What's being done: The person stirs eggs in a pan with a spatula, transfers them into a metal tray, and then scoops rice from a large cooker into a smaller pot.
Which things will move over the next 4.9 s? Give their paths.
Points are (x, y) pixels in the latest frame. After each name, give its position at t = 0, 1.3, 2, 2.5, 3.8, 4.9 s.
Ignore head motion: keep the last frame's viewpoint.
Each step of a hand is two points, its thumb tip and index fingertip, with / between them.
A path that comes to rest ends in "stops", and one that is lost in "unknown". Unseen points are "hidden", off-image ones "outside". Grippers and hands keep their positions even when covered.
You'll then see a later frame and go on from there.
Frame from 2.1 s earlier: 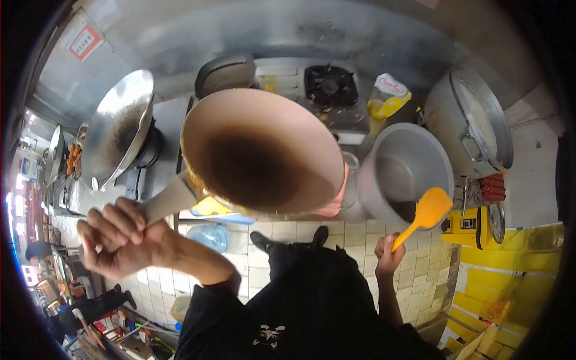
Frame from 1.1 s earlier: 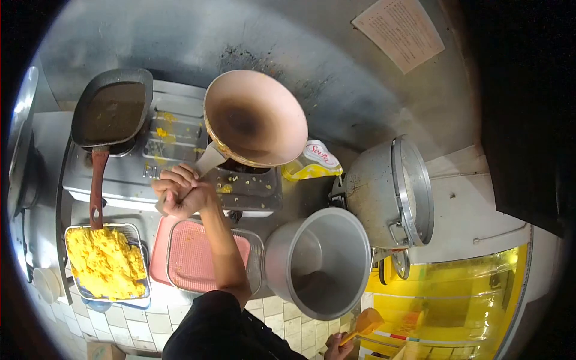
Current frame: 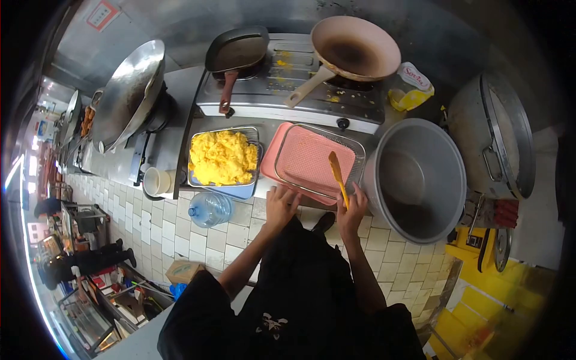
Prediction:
orange spatula: (337, 174) (282, 153) stops
metal tray of scrambled eggs with blue base: (223, 158) (223, 158) (223, 160) (222, 165) (226, 167) (160, 230)
left hand: (298, 197)/(293, 192) (188, 196)/(188, 198) (188, 175)/(185, 175) (186, 172)/(184, 171) (184, 176)/(192, 173) (151, 267)/(155, 260)
right hand: (341, 198)/(348, 198) (263, 183)/(268, 182) (247, 179)/(251, 183) (242, 196)/(250, 199) (268, 173)/(276, 177) (171, 187)/(179, 191)

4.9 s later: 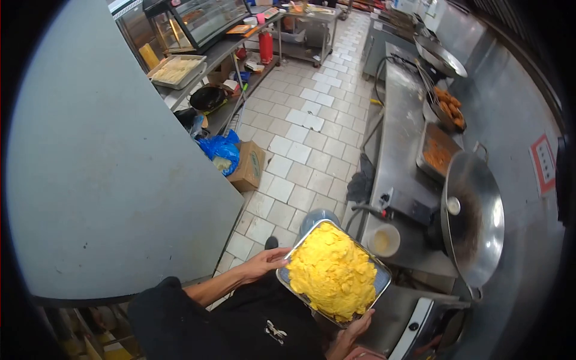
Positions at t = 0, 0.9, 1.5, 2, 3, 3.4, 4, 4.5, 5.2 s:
metal tray of scrambled eggs with blue base: (333, 273) (222, 90) (171, 91) (166, 102) (154, 105) (154, 105) hidden hidden hidden
left hand: (288, 262)/(294, 252) (216, 120)/(212, 122) (194, 95)/(189, 103) (184, 93)/(183, 102) (181, 100)/(180, 108) (289, 139)/(293, 149) (307, 231)/(309, 228) (306, 283)/(310, 281) outside
right hand: (376, 310)/(367, 302) (251, 71)/(251, 83) (163, 78)/(167, 85) (150, 100)/(156, 104) (201, 80)/(200, 85) (258, 129)/(257, 130) (250, 205)/(251, 204) (237, 350)/(241, 348) (227, 345)/(227, 340)

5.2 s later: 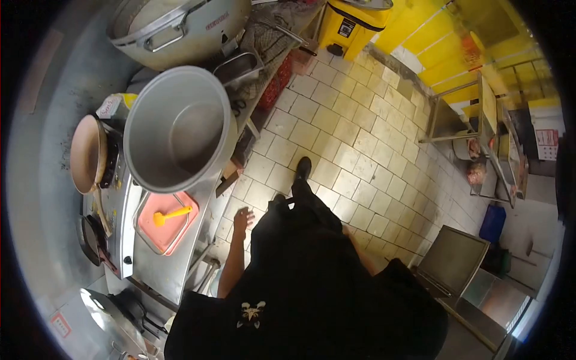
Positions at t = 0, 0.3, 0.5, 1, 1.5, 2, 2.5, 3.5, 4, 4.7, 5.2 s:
white rice paddle: hidden hidden hidden hidden (253, 4) outside outside outside outside outside outside
left hand: (246, 208)/(248, 207) (252, 204)/(254, 206) (248, 194)/(251, 195) (262, 212)/(263, 210) (276, 136)/(279, 142) (255, 63)/(255, 64) (140, 49)/(138, 58) (129, 55)/(130, 56) (141, 54)/(144, 54) (157, 50)/(154, 53) (154, 50)/(151, 56)
right hand: (329, 226)/(329, 225) (325, 123)/(324, 129) (291, 5)/(288, 4) (281, 22)/(279, 21) (264, 3)/(263, 3) outside outside outside outside outside outside

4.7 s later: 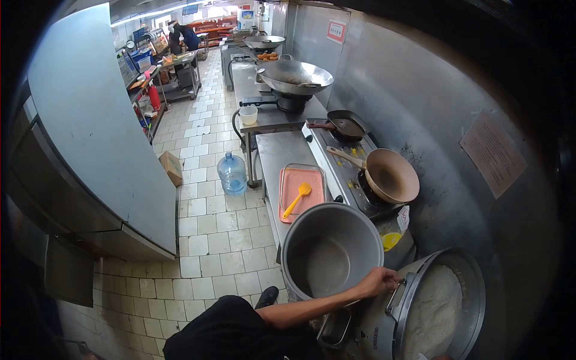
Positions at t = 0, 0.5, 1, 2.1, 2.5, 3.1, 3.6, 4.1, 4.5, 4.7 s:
white rice paddle: (422, 356) outside outside (445, 328) (424, 281) (348, 250) (455, 323) (423, 315) (424, 322) (425, 322)
left hand: (396, 285)/(397, 281) (397, 283)/(395, 278) (395, 283)/(395, 277) (340, 241)/(338, 238) (301, 232)/(297, 221) (300, 232)/(298, 224) (298, 232)/(297, 224) (303, 234)/(302, 225) (305, 235)/(300, 226) (303, 236)/(298, 224)
right hand: outside outside (421, 358)/outside (453, 339)/(453, 340) (428, 298)/(422, 299) (354, 275)/(357, 272) (471, 335)/(472, 332) (429, 316)/(428, 316) (426, 321)/(424, 323) (433, 326)/(431, 326)

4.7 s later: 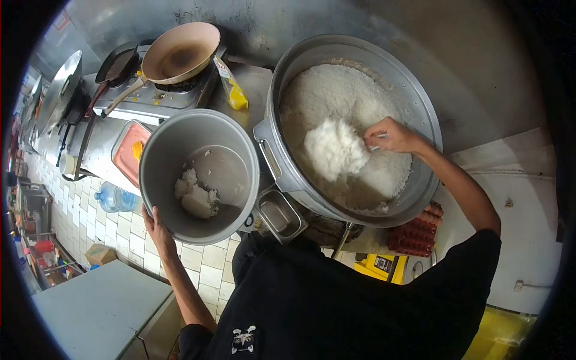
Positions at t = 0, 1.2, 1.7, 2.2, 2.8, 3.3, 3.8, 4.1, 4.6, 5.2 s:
white rice paddle: (353, 147) (396, 136) (364, 154) (365, 167) (392, 101) (184, 167) (410, 165) (413, 170) (399, 177) (393, 183)
right hand: (366, 144)/(366, 144) (430, 131)/(430, 127) (370, 152)/(372, 152) (372, 163)/(375, 165) (421, 103)/(413, 106) (220, 174)/(216, 165) (446, 169)/(443, 166) (438, 179)/(437, 179) (416, 178)/(413, 177) (406, 183)/(411, 185)

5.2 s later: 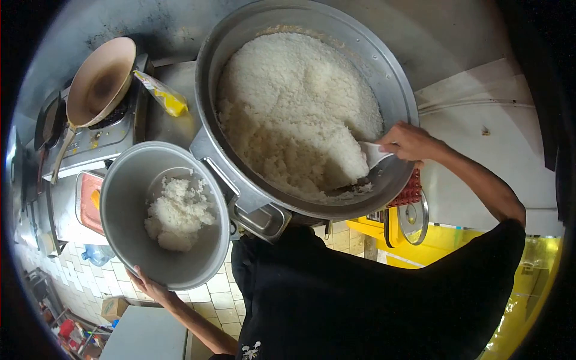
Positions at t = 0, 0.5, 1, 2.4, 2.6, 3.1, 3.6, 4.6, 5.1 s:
white rice paddle: (372, 154) (358, 153) (328, 138) (367, 110) (362, 110) (328, 115) (340, 136) (185, 130) (246, 87)
right hand: (386, 151)/(393, 151) (373, 147)/(378, 146) (347, 139)/(342, 137) (421, 104)/(412, 101) (396, 109)/(395, 107) (337, 109)/(343, 107) (344, 133)/(347, 132) (240, 99)/(215, 96) (347, 53)/(341, 46)

